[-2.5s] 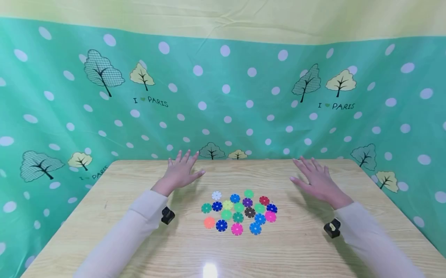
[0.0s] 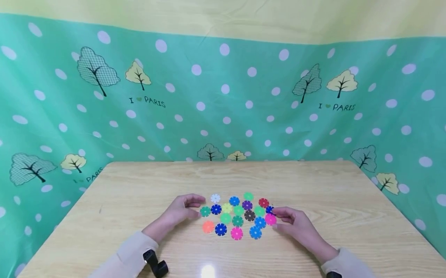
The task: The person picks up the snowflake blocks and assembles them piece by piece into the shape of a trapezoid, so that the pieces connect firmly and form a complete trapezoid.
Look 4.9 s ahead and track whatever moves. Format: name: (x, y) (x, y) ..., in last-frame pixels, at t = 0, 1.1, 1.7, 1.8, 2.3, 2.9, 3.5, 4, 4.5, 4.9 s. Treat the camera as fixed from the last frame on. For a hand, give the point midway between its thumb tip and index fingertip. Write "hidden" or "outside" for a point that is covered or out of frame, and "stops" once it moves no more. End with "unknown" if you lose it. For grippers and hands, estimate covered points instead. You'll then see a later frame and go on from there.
teal green snowflake block: (205, 211) (206, 211) (203, 211) (203, 211) (204, 208) (215, 202) (228, 201) (235, 199) stops
pink snowflake block: (270, 219) (273, 219) (273, 216) (273, 215) (269, 211) (260, 201) (252, 200) (247, 201) stops
left hand: (200, 209) (202, 211) (202, 214) (202, 214) (201, 208) (210, 201) (225, 200) (231, 199) stops
right hand: (271, 219) (272, 219) (274, 219) (274, 218) (270, 214) (262, 204) (253, 201) (249, 202) stops

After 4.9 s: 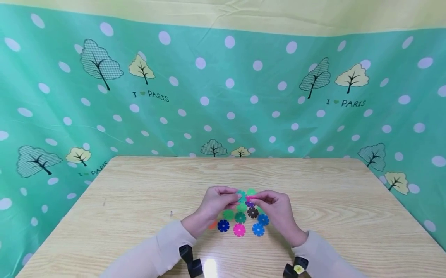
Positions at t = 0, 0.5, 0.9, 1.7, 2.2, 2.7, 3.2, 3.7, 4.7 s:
teal green snowflake block: (241, 196) (242, 197) (243, 197) (252, 198) (251, 198) (251, 197) (252, 196) (251, 195) (248, 192)
pink snowflake block: (251, 198) (252, 198) (253, 197) (261, 198) (261, 198) (261, 197) (262, 196) (261, 194) (258, 191)
orange snowflake block: (213, 225) (213, 225) (213, 225) (213, 225) (211, 222) (208, 222) (206, 220) (208, 217) (233, 189)
left hand: (237, 195) (239, 196) (235, 197) (208, 219) (208, 225) (208, 226) (206, 223) (207, 219) (232, 190)
right hand: (249, 201) (251, 201) (251, 201) (260, 202) (259, 202) (259, 201) (260, 199) (260, 198) (256, 195)

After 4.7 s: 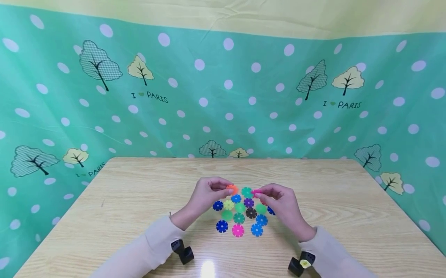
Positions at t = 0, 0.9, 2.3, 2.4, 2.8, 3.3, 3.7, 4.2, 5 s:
pink snowflake block: (256, 192) (257, 191) (263, 198) (263, 198) (270, 198) (274, 199) (273, 198) stops
orange snowflake block: (232, 189) (238, 189) (243, 197) (243, 197) (249, 198) (253, 197) stops
left hand: (230, 190) (237, 192) (240, 198) (240, 197) (223, 195) (213, 193) (214, 195) (212, 197) (219, 191)

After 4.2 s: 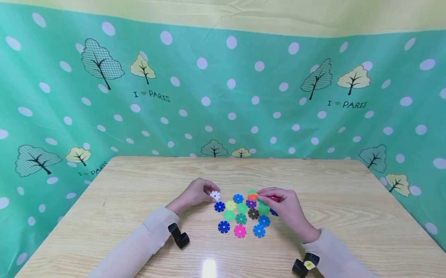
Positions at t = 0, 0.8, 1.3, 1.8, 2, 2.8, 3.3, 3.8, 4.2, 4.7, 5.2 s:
white snowflake block: (215, 195) (225, 193) (238, 192) (240, 194) (241, 194) (245, 195) stops
left hand: (215, 197) (222, 191) (234, 191) (237, 192) (238, 192) (242, 192) (241, 193) (222, 201) (217, 204) (217, 207) (217, 209)

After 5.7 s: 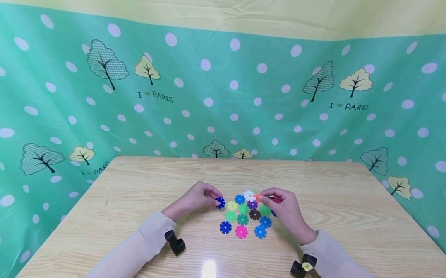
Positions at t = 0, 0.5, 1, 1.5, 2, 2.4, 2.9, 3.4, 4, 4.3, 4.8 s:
pink snowflake block: (276, 200) (275, 200) (276, 199) (274, 201) (277, 199) (279, 199) (278, 200) (277, 205) (276, 211) hidden hidden
orange snowflake block: (258, 198) (257, 197) (257, 196) (256, 199) (259, 196) (260, 195) (259, 195) (260, 198) (262, 204) stops
dark blue snowflake block: (220, 202) (230, 193) (236, 191) (239, 192) (242, 191) (243, 191) (244, 191) (245, 192) (247, 194) stops
left hand: (217, 204) (227, 194) (233, 192) (237, 193) (239, 191) (239, 191) (241, 191) (240, 192) (242, 193) stops

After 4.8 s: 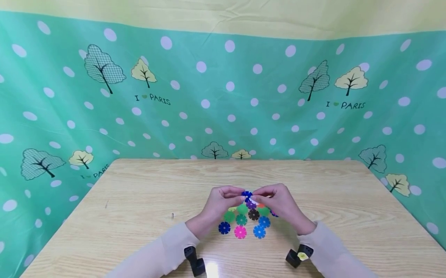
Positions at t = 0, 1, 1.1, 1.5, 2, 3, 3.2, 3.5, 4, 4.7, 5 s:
pink snowflake block: hidden (282, 227) (281, 227) (277, 227) (277, 227) (276, 228) (276, 228) stops
orange snowflake block: (261, 205) (267, 212) (267, 211) (263, 212) stops
dark blue snowflake block: (224, 228) (224, 228) (224, 228) (226, 229) (226, 233) (224, 235) (222, 230) (222, 223) (236, 197) (240, 194) (240, 193)
left hand: (241, 195) (219, 226) (219, 227) (221, 229) (221, 233) (223, 239) (221, 234) (220, 224) (233, 200) (238, 196) (238, 197)

